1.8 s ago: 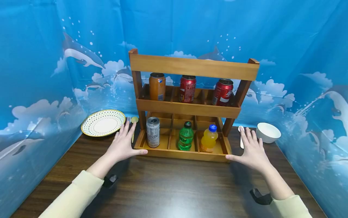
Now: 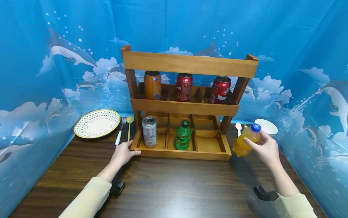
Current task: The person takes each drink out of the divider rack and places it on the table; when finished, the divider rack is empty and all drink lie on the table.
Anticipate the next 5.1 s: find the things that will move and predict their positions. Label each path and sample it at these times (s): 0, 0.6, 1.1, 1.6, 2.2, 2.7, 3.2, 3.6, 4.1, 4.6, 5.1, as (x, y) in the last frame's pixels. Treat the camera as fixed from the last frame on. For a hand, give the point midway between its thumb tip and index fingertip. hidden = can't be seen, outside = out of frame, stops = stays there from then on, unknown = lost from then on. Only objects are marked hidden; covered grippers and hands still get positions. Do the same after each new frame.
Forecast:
orange soda bottle with blue cap: (246, 141) (246, 148) stops
green soda bottle: (183, 136) (183, 136) (183, 136) (183, 136) (189, 137) (230, 140) (271, 150) (265, 154) stops
right hand: (245, 134) (246, 141) (235, 127) (183, 132) (186, 135) (229, 139) (272, 148) (267, 150) (274, 142) (206, 130) (150, 126)

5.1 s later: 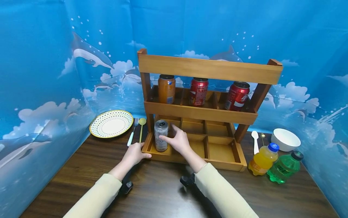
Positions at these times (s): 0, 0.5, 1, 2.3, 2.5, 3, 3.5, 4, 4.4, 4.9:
slim silver can: (162, 135) (163, 137) (192, 139) (315, 176) (313, 174) (318, 174) stops
red cola can: (237, 97) (237, 97) (237, 97) (237, 97) (237, 97) (237, 97) (237, 97) (238, 96) (240, 96) (262, 104)
right hand: (162, 130) (159, 136) (190, 138) (313, 171) (310, 168) (334, 159) (265, 109) (235, 90) (236, 92) (257, 103)

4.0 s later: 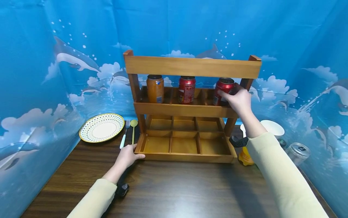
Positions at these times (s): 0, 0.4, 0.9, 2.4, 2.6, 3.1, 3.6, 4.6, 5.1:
red cola can: (223, 92) (225, 92) (242, 98) (257, 171) stops
red soda can: (187, 90) (187, 90) (187, 90) (187, 90) (187, 90) (187, 90) (187, 90) (188, 92) (227, 106)
right hand: (221, 87) (221, 88) (240, 97) (259, 167) (259, 167) (259, 141) (208, 90) (183, 92) (226, 105)

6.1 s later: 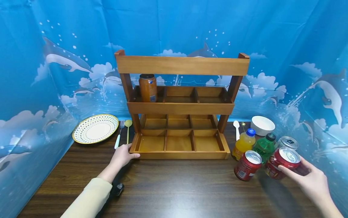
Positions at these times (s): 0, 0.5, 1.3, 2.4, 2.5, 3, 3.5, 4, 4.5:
red soda can: (282, 163) (270, 170) (265, 167) stops
orange soda can: (148, 88) (148, 88) (148, 88) (148, 88) (149, 88) (148, 88) (156, 93) (209, 114) (284, 142)
right hand: (283, 160) (271, 166) (277, 148) (152, 84) (149, 82) (142, 85) (151, 93) (210, 111) (286, 139)

